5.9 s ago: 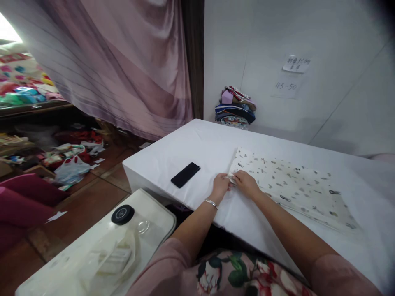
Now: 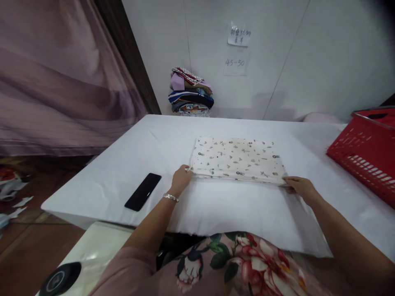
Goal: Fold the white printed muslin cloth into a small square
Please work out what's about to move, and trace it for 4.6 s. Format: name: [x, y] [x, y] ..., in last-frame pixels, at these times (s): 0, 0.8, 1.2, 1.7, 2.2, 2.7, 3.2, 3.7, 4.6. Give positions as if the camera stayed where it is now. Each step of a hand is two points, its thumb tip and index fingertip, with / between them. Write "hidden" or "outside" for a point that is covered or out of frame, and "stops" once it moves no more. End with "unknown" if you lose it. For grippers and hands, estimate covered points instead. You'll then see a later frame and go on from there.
left hand: [190, 172]/[189, 169] [222, 177]/[223, 176] [221, 176]/[222, 176] [223, 175]/[223, 175] [223, 173]/[224, 172] [222, 173]/[223, 172] [231, 174]/[238, 170] [230, 173]/[238, 173] [228, 175]/[232, 170]
right hand: [284, 180]/[284, 179] [250, 178]/[245, 176] [252, 179]/[246, 176] [252, 179]/[246, 174] [253, 176]/[247, 172] [251, 176]/[245, 173] [249, 176]/[243, 173] [279, 179]/[270, 173] [258, 184]/[251, 174]

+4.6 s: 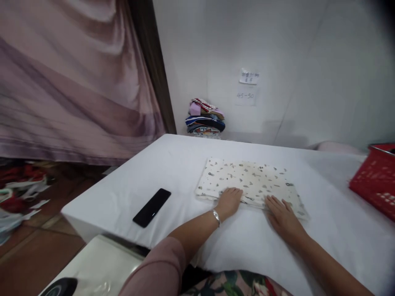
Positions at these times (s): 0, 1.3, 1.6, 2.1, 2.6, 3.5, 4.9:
white printed muslin cloth: [249, 183] [250, 185] [248, 183] [244, 182] [243, 182] [272, 212] [246, 208]
left hand: [238, 199]/[243, 194] [205, 199]/[217, 193] [200, 202]/[212, 192] [197, 195]/[211, 191] [202, 191]/[213, 188] [196, 148]/[206, 134] [233, 171]/[233, 170]
right hand: [271, 213]/[263, 200] [241, 210]/[234, 200] [264, 213]/[254, 201] [297, 214]/[283, 205] [296, 208]/[284, 204] [386, 175]/[366, 156] [277, 176]/[273, 174]

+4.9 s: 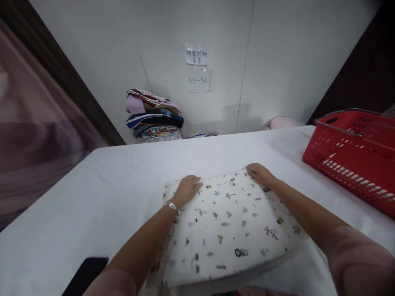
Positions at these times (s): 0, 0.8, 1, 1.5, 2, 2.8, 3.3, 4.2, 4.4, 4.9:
white printed muslin cloth: [225, 224] [227, 223] [227, 222] [226, 224] [224, 219] [230, 213] [230, 214] [228, 216] [227, 214] [223, 216]
left hand: [201, 184]/[202, 181] [199, 182]/[201, 183] [198, 181]/[200, 185] [201, 182]/[202, 183] [202, 180]/[202, 187] [189, 192]/[188, 182] [179, 192]/[178, 184] [160, 273]/[153, 274] [159, 280]/[156, 276] [158, 279]/[159, 269]
right hand: [248, 172]/[244, 170] [253, 168]/[252, 170] [252, 168]/[251, 169] [245, 171]/[239, 168] [234, 173]/[233, 175] [217, 193]/[214, 182] [218, 193]/[215, 182] [182, 200]/[180, 193] [174, 191]/[174, 189] [172, 187]/[174, 189]

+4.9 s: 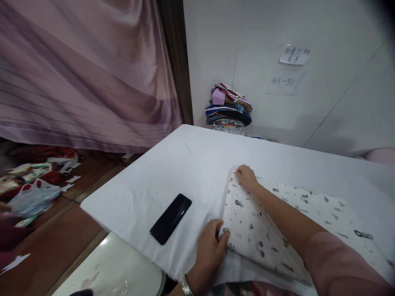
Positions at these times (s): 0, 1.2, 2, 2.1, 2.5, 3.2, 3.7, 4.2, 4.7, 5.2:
white printed muslin cloth: [293, 222] [293, 224] [276, 222] [275, 223] [270, 221] [281, 219] [283, 219] [295, 221] [302, 228] [298, 226]
left hand: [225, 232]/[224, 226] [226, 237]/[226, 227] [250, 192]/[248, 181] [253, 189]/[247, 176] [250, 187]/[242, 173] [251, 186]/[245, 174] [256, 220]/[251, 201] [256, 236]/[249, 212] [237, 230]/[232, 213] [233, 203]/[228, 197]
right hand: [237, 172]/[237, 174] [233, 171]/[231, 173] [260, 184]/[255, 175] [278, 190]/[274, 181] [309, 200]/[309, 190] [354, 247]/[353, 231] [372, 280]/[364, 257] [341, 282]/[332, 251] [325, 284]/[319, 248] [287, 238]/[278, 213]

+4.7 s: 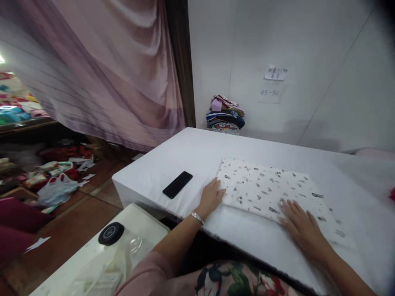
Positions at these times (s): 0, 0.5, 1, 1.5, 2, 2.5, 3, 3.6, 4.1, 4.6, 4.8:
white printed muslin cloth: [272, 191] [271, 192] [267, 191] [266, 192] [266, 197] [263, 196] [266, 194] [261, 193] [259, 194] [262, 196] [262, 196]
left hand: [223, 190]/[221, 182] [222, 176]/[219, 174] [222, 175]/[219, 175] [222, 174]/[219, 176] [224, 176]/[220, 182] [224, 176]/[221, 180] [220, 177]/[217, 175] stops
right hand: [284, 223]/[282, 201] [258, 194]/[256, 183] [227, 167]/[227, 163] [226, 165]/[225, 161] [228, 163]/[227, 160] [229, 160]/[226, 158] [228, 161]/[228, 153] [243, 169]/[243, 163] [266, 168]/[264, 163] [263, 171]/[260, 165] [261, 171]/[258, 166]

